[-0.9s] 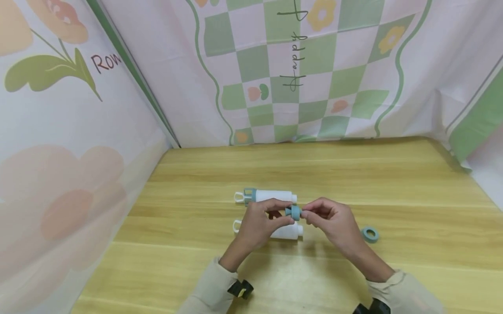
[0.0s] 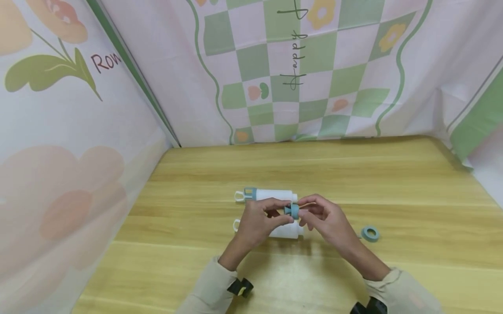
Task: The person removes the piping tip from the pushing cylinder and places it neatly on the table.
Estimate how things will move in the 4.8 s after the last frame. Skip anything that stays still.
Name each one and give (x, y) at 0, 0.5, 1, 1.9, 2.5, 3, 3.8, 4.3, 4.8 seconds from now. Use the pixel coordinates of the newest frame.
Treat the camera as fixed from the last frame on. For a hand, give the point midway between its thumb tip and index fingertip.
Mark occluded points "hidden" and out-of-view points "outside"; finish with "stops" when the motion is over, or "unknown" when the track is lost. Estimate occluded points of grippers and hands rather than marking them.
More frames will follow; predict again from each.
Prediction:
teal piping nozzle: (288, 210) (291, 209) (293, 210) (303, 205) (323, 193) (333, 192) (339, 197) (337, 203) (340, 203)
teal coupler ring: (295, 211) (298, 210) (301, 210) (340, 202) (355, 200) (357, 198) (356, 202) stops
left hand: (303, 212) (306, 211) (305, 210) (308, 210) (329, 199) (341, 196) (346, 200) (338, 203) (340, 201)
right hand: (309, 208) (311, 207) (315, 207) (351, 199) (368, 196) (368, 195) (367, 200) stops

